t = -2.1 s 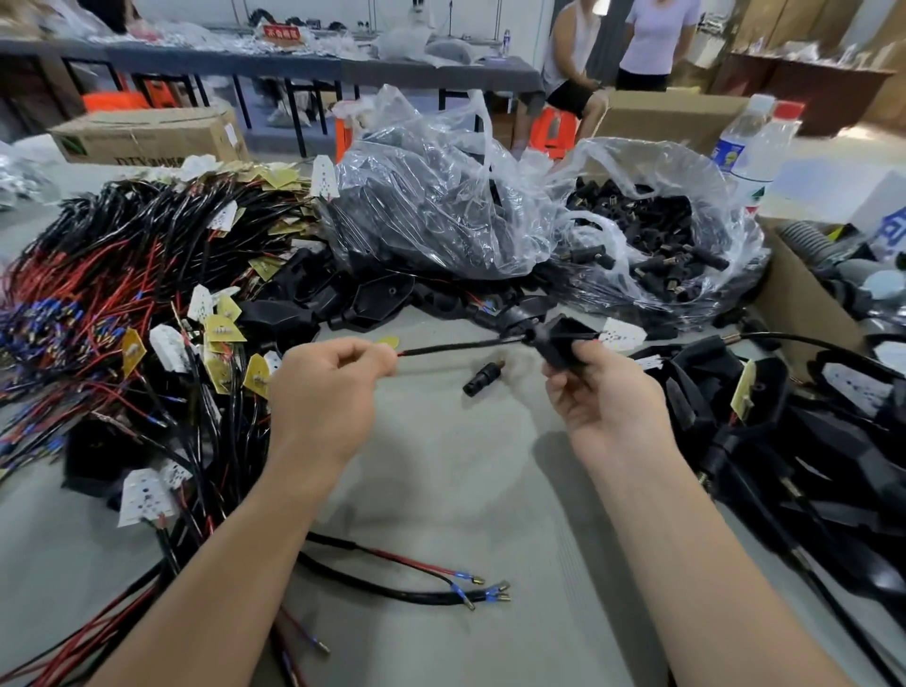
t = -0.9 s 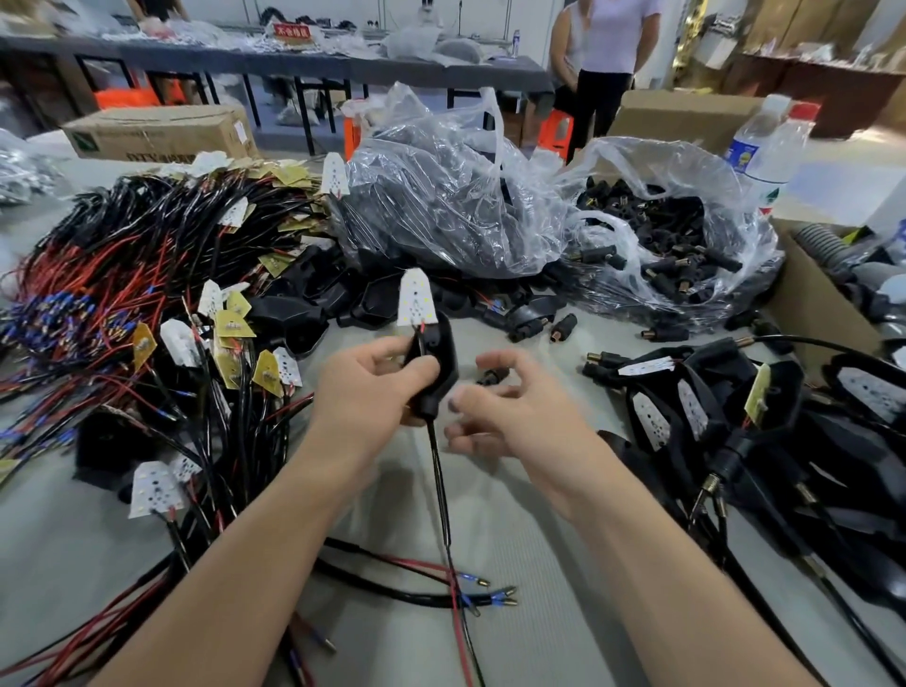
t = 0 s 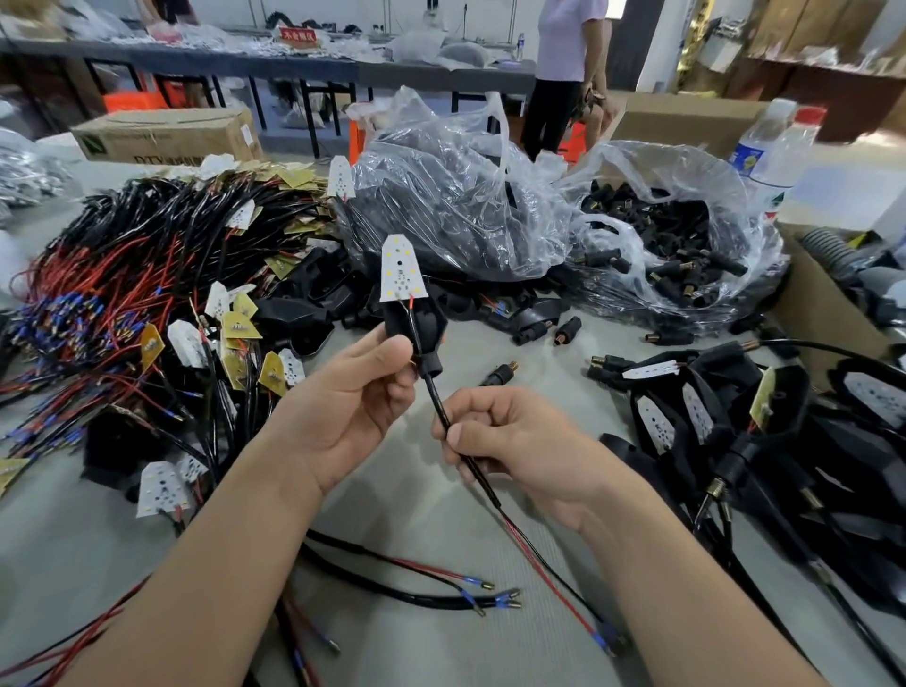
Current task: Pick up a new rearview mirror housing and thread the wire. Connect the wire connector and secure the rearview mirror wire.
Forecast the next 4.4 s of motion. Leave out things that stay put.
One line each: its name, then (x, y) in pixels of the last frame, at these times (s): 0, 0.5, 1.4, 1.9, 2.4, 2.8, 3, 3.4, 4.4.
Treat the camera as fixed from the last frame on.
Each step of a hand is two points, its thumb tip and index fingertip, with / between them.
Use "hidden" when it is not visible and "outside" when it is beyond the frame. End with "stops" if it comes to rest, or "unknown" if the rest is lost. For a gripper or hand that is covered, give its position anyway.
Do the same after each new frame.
black mirror housing (first): (416, 320) (372, 297) (572, 535) (538, 602) (543, 626) (539, 627) (543, 633) (546, 640) (530, 654)
wire with LED board (first): (464, 453) (471, 395) (540, 400) (420, 439) (420, 497) (419, 502) (421, 509) (420, 508) (409, 492)
black connector with brass tip: (498, 375) (498, 375) (498, 375) (498, 375) (494, 388) (491, 367) (491, 371) (515, 357) (515, 361)
left hand: (421, 344)/(431, 331) (386, 331)/(396, 303) (501, 449)/(520, 466) (384, 345)/(399, 339) (416, 402)/(446, 356) (404, 381)/(424, 350) (424, 379)/(449, 356) (422, 386)/(440, 365) (445, 382)/(450, 377)
right hand: (446, 436)/(436, 437) (501, 418)/(474, 421) (531, 366)/(521, 351) (426, 462)/(406, 461) (509, 411)/(485, 378) (497, 376)/(494, 382) (498, 373)/(508, 369) (522, 358)/(525, 359) (522, 359)/(510, 358)

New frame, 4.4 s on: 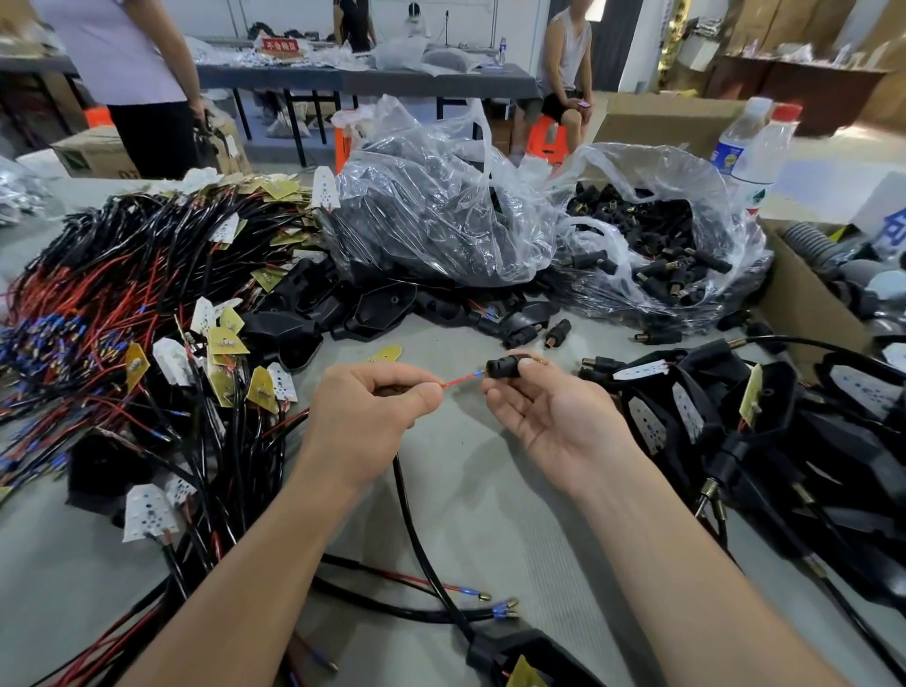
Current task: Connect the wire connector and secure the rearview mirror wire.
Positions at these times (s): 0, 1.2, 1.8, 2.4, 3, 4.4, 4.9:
black mirror housing (first): (531, 663) (524, 682) (540, 677) hidden hidden (544, 682) outside
wire with LED board (first): (403, 503) (475, 520) (465, 517) (477, 539) (490, 530) (491, 522) (500, 522)
black connector with brass tip: (505, 367) (507, 359) (486, 385) (476, 395) (503, 387) (486, 383) (486, 382)
left hand: (436, 390)/(442, 385) (471, 419)/(467, 412) (480, 423)/(471, 419) (458, 393)/(477, 408) (435, 382)/(457, 370) (455, 393)/(461, 401) (451, 403)/(460, 413)
right hand: (513, 364)/(501, 364) (502, 363)/(500, 346) (482, 396)/(464, 370) (476, 390)/(470, 374) (520, 370)/(502, 364) (511, 366)/(503, 366) (506, 358)/(501, 363)

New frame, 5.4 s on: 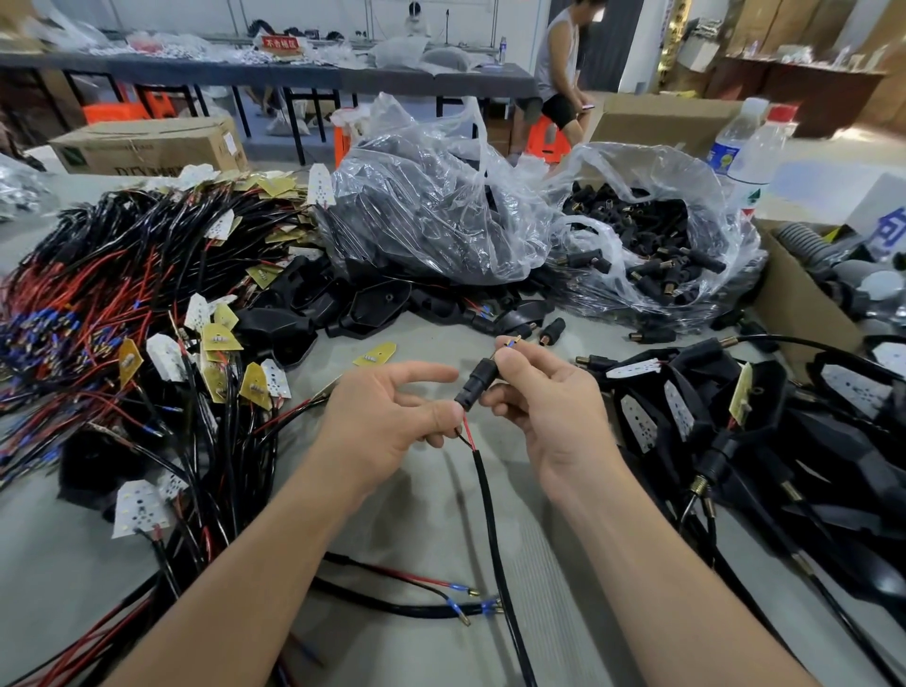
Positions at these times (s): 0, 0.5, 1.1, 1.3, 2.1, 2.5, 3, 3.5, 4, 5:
black mirror housing (first): (536, 683) (535, 683) (532, 678) (531, 681) hidden hidden outside (388, 638) (396, 515) (422, 400)
wire with LED board (first): (491, 527) (484, 522) (475, 526) (475, 527) (477, 540) (478, 543) (458, 534) (462, 486) (517, 372) (555, 323)
black connector with brass tip: (477, 382) (486, 380) (474, 398) (483, 389) (474, 397) (495, 428) (506, 412) (506, 431) (463, 420) (498, 359)
left hand: (459, 416)/(455, 376) (457, 422)/(459, 432) (459, 430)/(465, 427) (464, 437)/(461, 447) (480, 438)/(475, 406) (491, 442)/(508, 450) (500, 431)/(519, 449) (496, 463)/(494, 460) (445, 436)/(463, 461) (437, 398)/(451, 384)
right hand: (494, 355)/(493, 347) (507, 361)/(512, 338) (489, 377)/(495, 348) (501, 368)/(504, 347) (472, 381)/(471, 383) (516, 342)/(501, 367) (535, 333)/(517, 351) (603, 319)/(586, 328) (678, 293)/(666, 293) (510, 358)/(502, 340)

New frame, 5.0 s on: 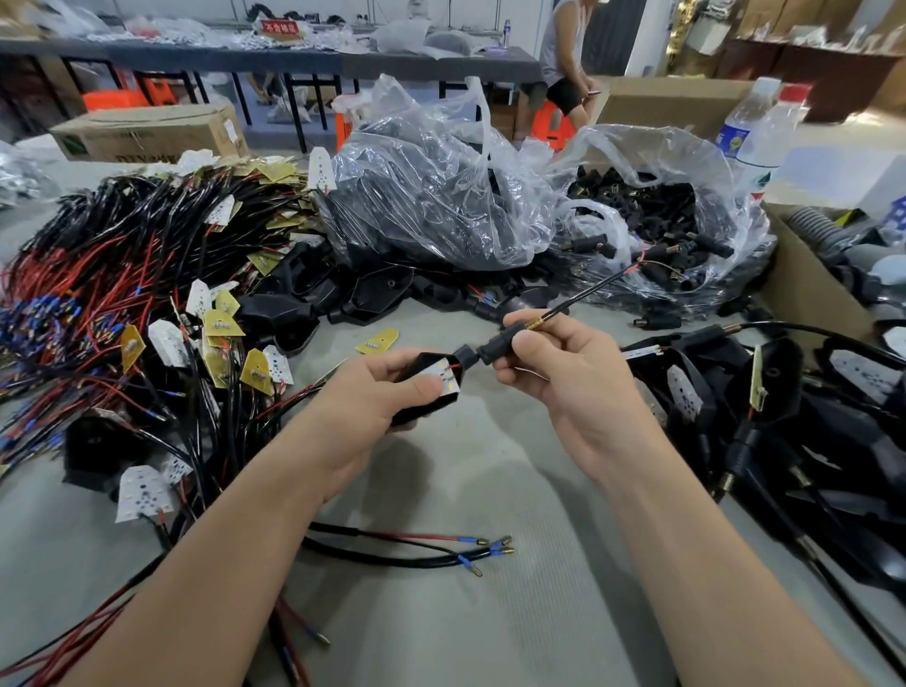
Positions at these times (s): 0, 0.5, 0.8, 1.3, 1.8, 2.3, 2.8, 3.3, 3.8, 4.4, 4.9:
black mirror housing (first): (425, 385) (430, 393) (435, 391) (432, 383) (431, 385) (439, 407) (449, 382) (433, 428) (537, 578) (572, 524) (554, 516)
wire with LED board (first): (559, 307) (566, 305) (572, 306) (585, 314) (578, 310) (575, 313) (567, 323) (544, 313) (424, 414) (400, 390) (382, 436)
black connector with brass tip: (501, 344) (505, 349) (514, 348) (510, 347) (503, 354) (499, 370) (506, 357) (491, 368) (470, 493) (492, 456) (476, 487)
left hand: (440, 383)/(454, 369) (454, 394)/(473, 371) (467, 394)/(479, 369) (467, 408)/(475, 364) (465, 409)/(471, 359) (464, 434)/(463, 419) (463, 399)/(462, 376) (464, 431)/(469, 424) (407, 339)/(436, 350) (339, 316)/(362, 318) (332, 322)/(358, 313)
right hand: (514, 343)/(505, 325) (512, 361)/(508, 329) (521, 362)/(515, 329) (520, 350)/(516, 324) (508, 340)/(507, 332) (511, 359)/(508, 343) (484, 370)/(492, 349) (469, 382)/(463, 366) (449, 504)/(423, 510) (453, 446)/(454, 488) (502, 430)/(483, 429)

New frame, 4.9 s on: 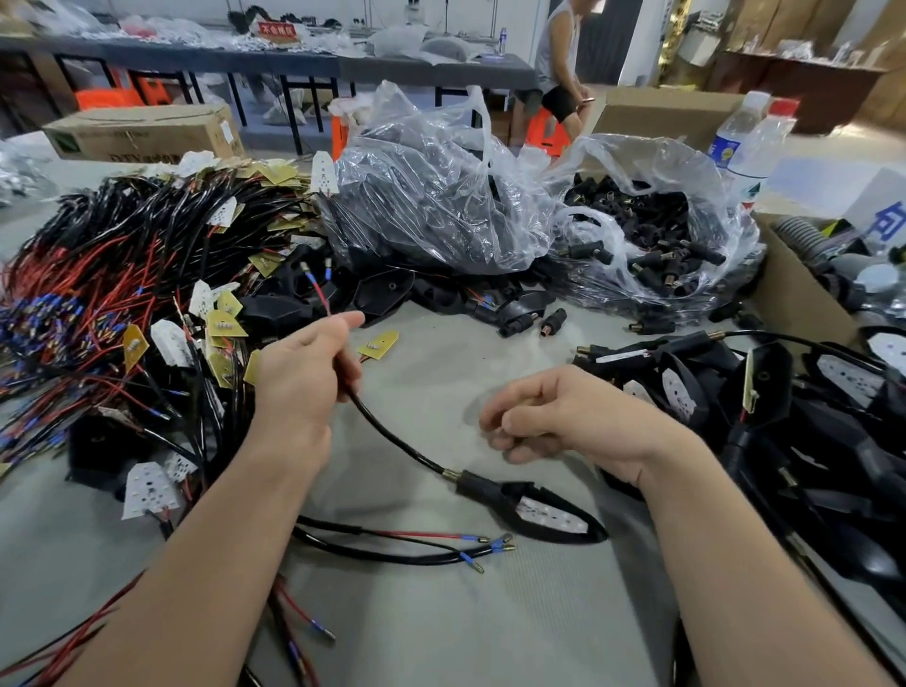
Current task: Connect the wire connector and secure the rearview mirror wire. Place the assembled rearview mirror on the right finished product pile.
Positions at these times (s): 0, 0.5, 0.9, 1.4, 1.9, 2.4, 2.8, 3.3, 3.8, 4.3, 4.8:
black mirror housing (first): (552, 516) (594, 557) (598, 539) (627, 467) (655, 399) (682, 333) stops
wire with LED board (first): (389, 435) (432, 440) (433, 420) (654, 419) (731, 512) (800, 595) (775, 506) (775, 506) (775, 506) (775, 506) hidden
black connector with brass tip: (476, 487) (519, 505) (513, 476) (742, 315) (724, 353) (708, 386) stops
wire with LED board (second): hidden hidden hidden hidden hidden hidden hidden hidden (245, 414) (311, 350) (478, 363)
left hand: (336, 324)/(361, 315) (384, 349)/(390, 323) (337, 336)/(343, 317) (475, 470)/(481, 453) (677, 518)/(659, 532) (684, 490)/(691, 483) (555, 465)/(573, 487) (364, 407)/(370, 375) (295, 392)/(302, 375) (314, 334)/(312, 370) (456, 477)/(471, 462)
right hand: (502, 430)/(485, 429) (544, 354)/(522, 333) (523, 504)/(517, 485) (804, 301)/(726, 308) (869, 358)/(769, 377) (684, 433)/(641, 435) (616, 458)/(569, 438) (437, 426)/(426, 408) (419, 429)/(431, 407) (381, 357)/(370, 372) (513, 264)/(500, 261)

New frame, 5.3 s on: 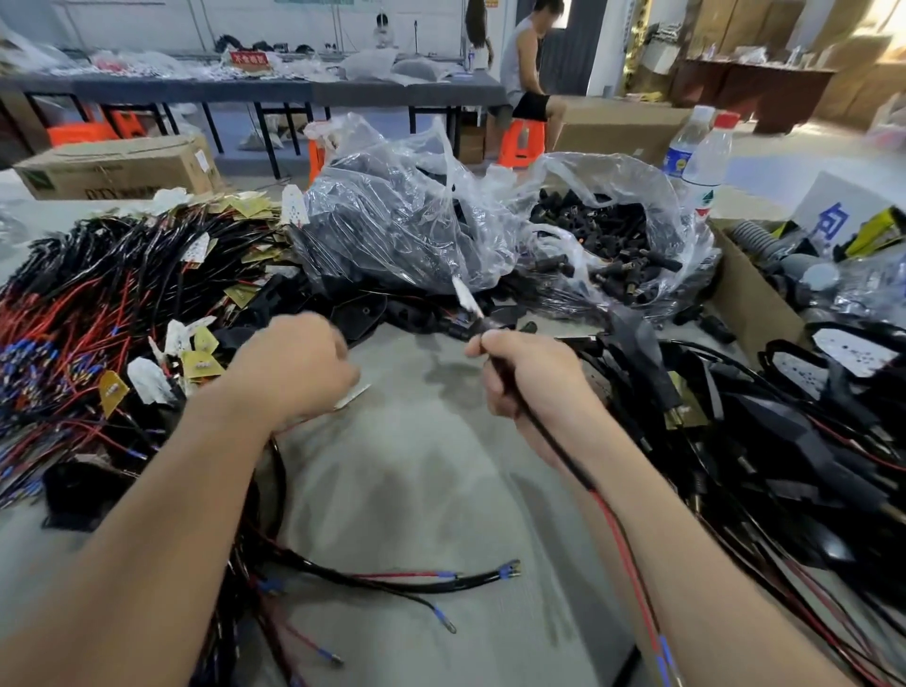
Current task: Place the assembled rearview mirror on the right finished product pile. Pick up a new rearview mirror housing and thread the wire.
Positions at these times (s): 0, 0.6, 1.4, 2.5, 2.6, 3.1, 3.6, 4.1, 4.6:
wire with LED board (second): (563, 456) (476, 478) (466, 404) (593, 318) (595, 323) (606, 330) (567, 343) (557, 406) (509, 367)
black mirror housing (second): hidden (374, 335) (426, 399) (400, 408) (405, 400) (441, 414) (455, 403) (462, 381) (461, 395)
left hand: (349, 369)/(341, 361) (357, 343)/(366, 318) (441, 419)/(442, 445) (412, 452)/(425, 417) (415, 461)/(427, 423) (434, 479)/(449, 413) (452, 450)/(463, 427) (444, 417)/(468, 431) (407, 375)/(401, 432)
right hand: (483, 346)/(469, 355) (488, 389)/(473, 376) (492, 361)/(486, 355) (486, 365)/(473, 367) (489, 366)/(477, 368) (511, 356)/(500, 358) (488, 375)/(479, 379) (444, 406)/(467, 383) (475, 383)/(471, 372)

